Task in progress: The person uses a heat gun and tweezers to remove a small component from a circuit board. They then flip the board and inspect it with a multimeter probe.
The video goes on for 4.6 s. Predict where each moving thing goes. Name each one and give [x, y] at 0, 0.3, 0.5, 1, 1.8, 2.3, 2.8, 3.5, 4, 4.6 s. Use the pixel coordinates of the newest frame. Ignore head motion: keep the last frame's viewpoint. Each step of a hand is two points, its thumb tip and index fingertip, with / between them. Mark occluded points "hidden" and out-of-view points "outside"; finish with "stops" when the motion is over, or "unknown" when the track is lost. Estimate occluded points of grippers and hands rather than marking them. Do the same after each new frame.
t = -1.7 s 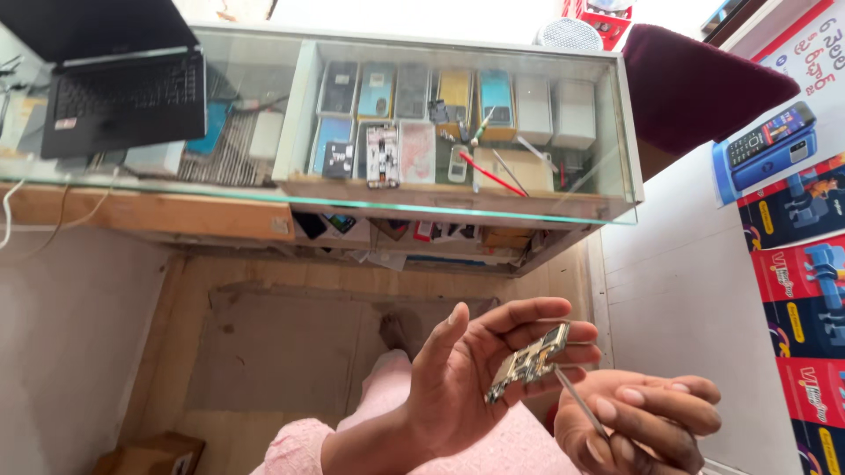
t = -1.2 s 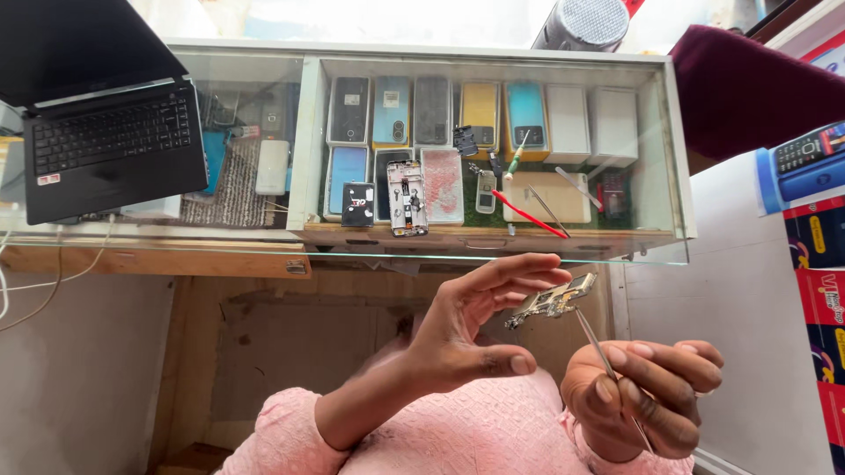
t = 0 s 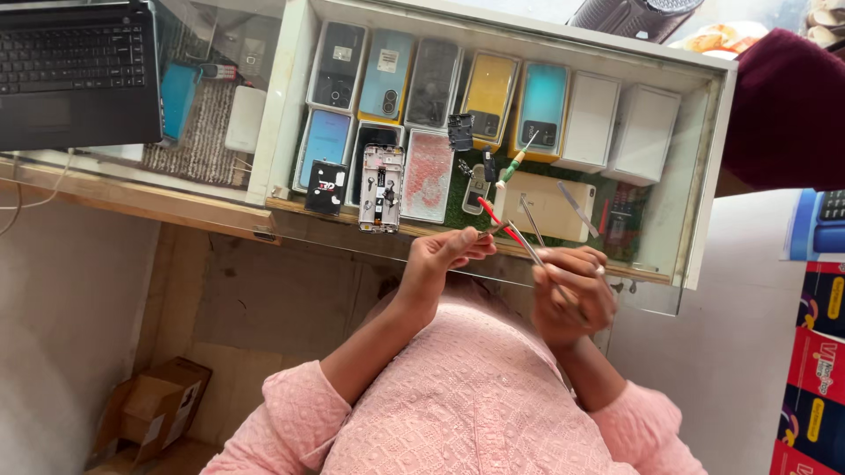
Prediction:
phone circuit board: [491, 232] [481, 230] [458, 217] [449, 217] [447, 215] [447, 215] [447, 215] [446, 220] [447, 224] [447, 229]
metal tweezers: [531, 252] [504, 237] [540, 256] [542, 254] [571, 224] [512, 252] [493, 241] [481, 242] [478, 246] [478, 251]
left hand: [470, 235]/[487, 242] [465, 224]/[474, 229] [464, 235]/[445, 215] [458, 235]/[436, 208] [453, 238]/[425, 197] [430, 249]/[426, 251] [452, 239]/[434, 207] [447, 245]/[431, 225] [451, 249]/[433, 231] [452, 250]/[434, 232]
right hand: [534, 262]/[548, 268] [503, 247]/[514, 252] [529, 247]/[539, 252] [531, 247]/[540, 252] [574, 223]/[560, 217] [489, 251]/[492, 244] [481, 235]/[488, 229] [469, 241]/[475, 235] [471, 247]/[475, 238] [471, 248]/[476, 242]

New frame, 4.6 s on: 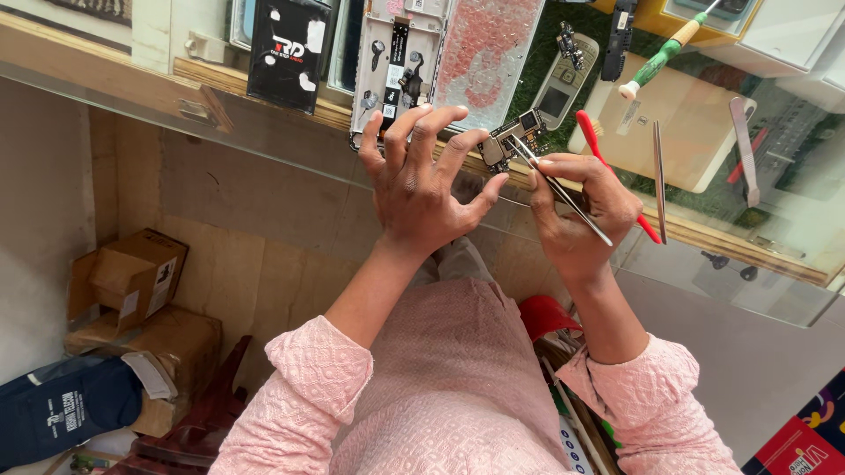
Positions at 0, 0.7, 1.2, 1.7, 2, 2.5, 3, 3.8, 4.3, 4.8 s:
phone circuit board: [511, 141] [509, 144] [508, 148] [507, 154] [511, 151] [511, 151] [511, 151] [523, 162] [558, 300] [593, 234]
metal tweezers: [562, 194] [563, 195] [562, 199] [648, 229] [678, 219] [710, 177] [734, 182] stops
left hand: [502, 172]/[480, 138] [501, 175]/[480, 141] [498, 177]/[478, 140] [490, 180]/[471, 146] [491, 175]/[473, 128] [483, 172]/[468, 125] [417, 213]/[419, 211] [464, 172]/[476, 166] [533, 216]/[601, 209] [563, 224]/[596, 147]
right hand: [536, 172]/[549, 165] [535, 172]/[548, 165] [534, 173]/[548, 165] [603, 190]/[592, 191] [694, 181]/[672, 190] [667, 146]/[687, 149] [539, 196]/[580, 170] [499, 189]/[550, 128] [533, 326]/[566, 232] [542, 259]/[595, 163]

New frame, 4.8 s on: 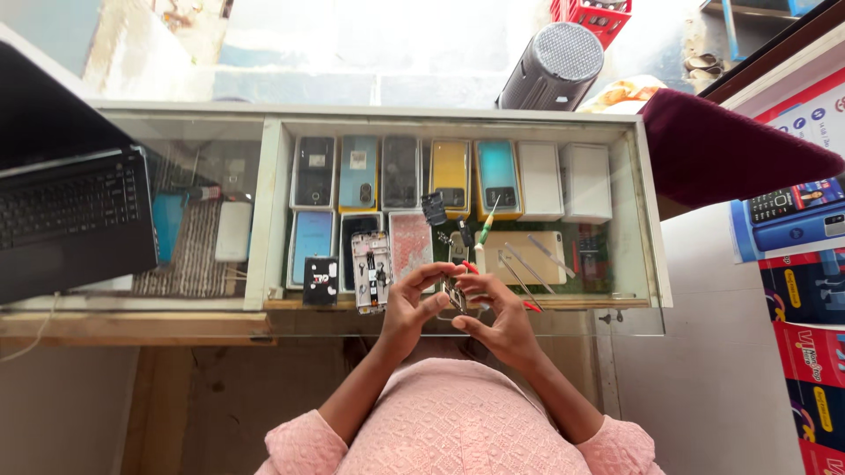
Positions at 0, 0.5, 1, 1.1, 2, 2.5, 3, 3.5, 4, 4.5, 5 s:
phone circuit board: [456, 296] [468, 285] [480, 288] [489, 292] [532, 339] [518, 324] [495, 327] [496, 336] [490, 336] [488, 313] [484, 326]
left hand: [447, 299]/[454, 269] [460, 305]/[461, 260] [463, 318]/[458, 260] [470, 323]/[465, 262] [459, 348]/[475, 298] [483, 385]/[476, 293] [481, 371]/[463, 290] [472, 401]/[464, 299] [459, 401]/[462, 291] [463, 376]/[453, 276] [466, 372]/[448, 279]
right hand: [452, 321]/[459, 276] [468, 310]/[474, 267] [478, 321]/[493, 253] [488, 321]/[507, 253] [536, 377]/[624, 276] [527, 361]/[598, 262] [539, 384]/[564, 266] [558, 389]/[546, 296] [551, 383]/[542, 300] [546, 345]/[530, 269] [533, 356]/[538, 272]

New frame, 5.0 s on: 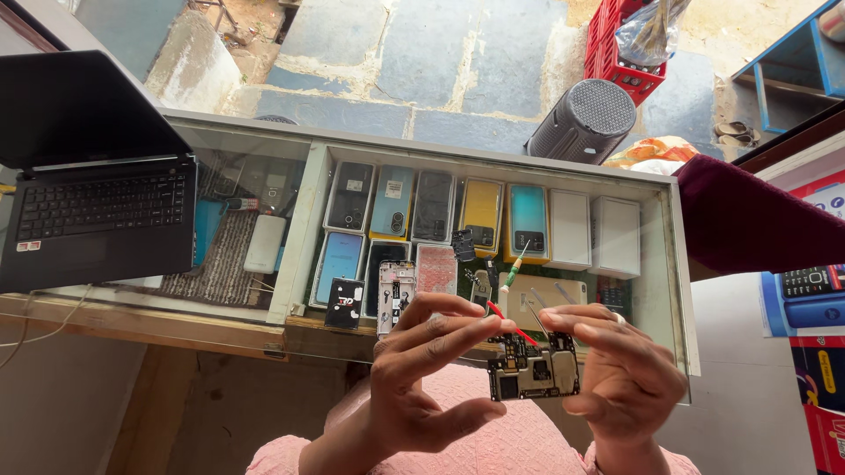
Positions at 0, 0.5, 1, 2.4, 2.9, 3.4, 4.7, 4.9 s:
phone circuit board: [533, 369] [541, 382] [510, 360] [468, 326] stops
left hand: [506, 415]/[496, 317] [509, 424]/[506, 336] [484, 398]/[479, 323] [420, 361]/[428, 353] [398, 347]/[396, 335] [404, 315]/[397, 302] [458, 352]/[462, 349] [461, 351]/[465, 346]
right hand: [574, 407]/[584, 321] [569, 420]/[593, 338] [528, 412]/[549, 318] [465, 339]/[475, 310] [463, 337]/[470, 308] [467, 338]/[472, 313] [464, 363]/[461, 347] [468, 362]/[465, 345]

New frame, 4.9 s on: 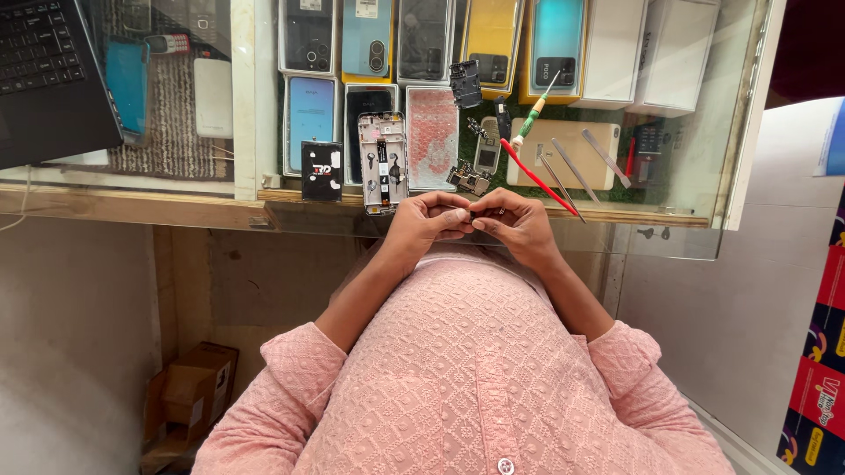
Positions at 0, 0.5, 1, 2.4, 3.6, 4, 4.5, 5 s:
phone circuit board: [469, 179] [469, 179] [472, 182] [468, 200] [475, 201] [477, 201] [473, 200] [476, 211]
left hand: [464, 210]/[468, 203] [468, 209]/[470, 200] [469, 202]/[452, 166] [460, 174]/[456, 174] [477, 213]/[469, 159] [479, 215]/[479, 172] [478, 215]/[476, 181] [475, 192]/[472, 187]
right hand: [472, 222]/[468, 203] [481, 204]/[481, 205] [496, 191]/[495, 190] [509, 185]/[510, 169] [499, 187]/[500, 177] [494, 186]/[497, 180] [482, 197]/[486, 188] [482, 194]/[486, 189]

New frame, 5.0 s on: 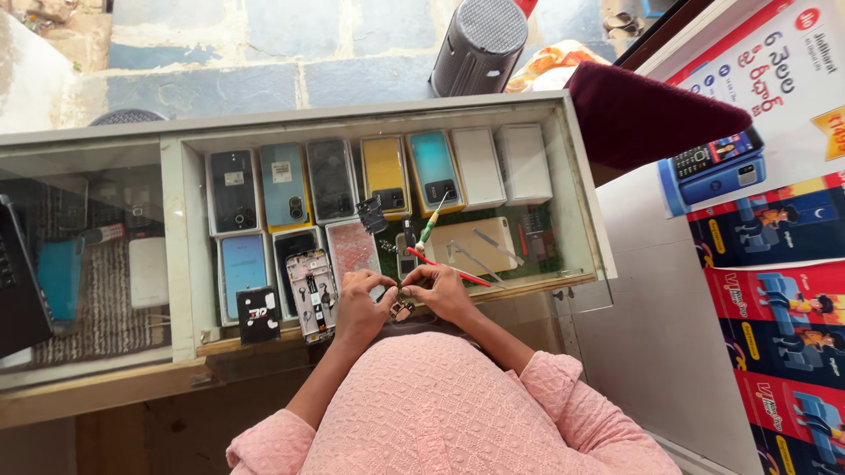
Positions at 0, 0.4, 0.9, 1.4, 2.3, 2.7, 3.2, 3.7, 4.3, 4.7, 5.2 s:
phone circuit board: [400, 306] [402, 304] [403, 302] [400, 297] [402, 308] [407, 313] [398, 322] stops
left hand: [394, 291]/[391, 286] [393, 287]/[390, 285] [395, 286]/[392, 285] [393, 284]/[392, 281] [374, 278]/[418, 318] [374, 288]/[418, 324] [368, 305]/[416, 320] [362, 315]/[415, 315] stops
right hand: [403, 291]/[405, 286] [406, 284]/[404, 281] [402, 289]/[401, 283] [400, 287]/[399, 280] [416, 291]/[414, 281] [417, 296]/[415, 286] [429, 287]/[426, 273] [430, 292]/[427, 279] [422, 302]/[415, 297] [422, 298]/[414, 291] [420, 302]/[412, 288]

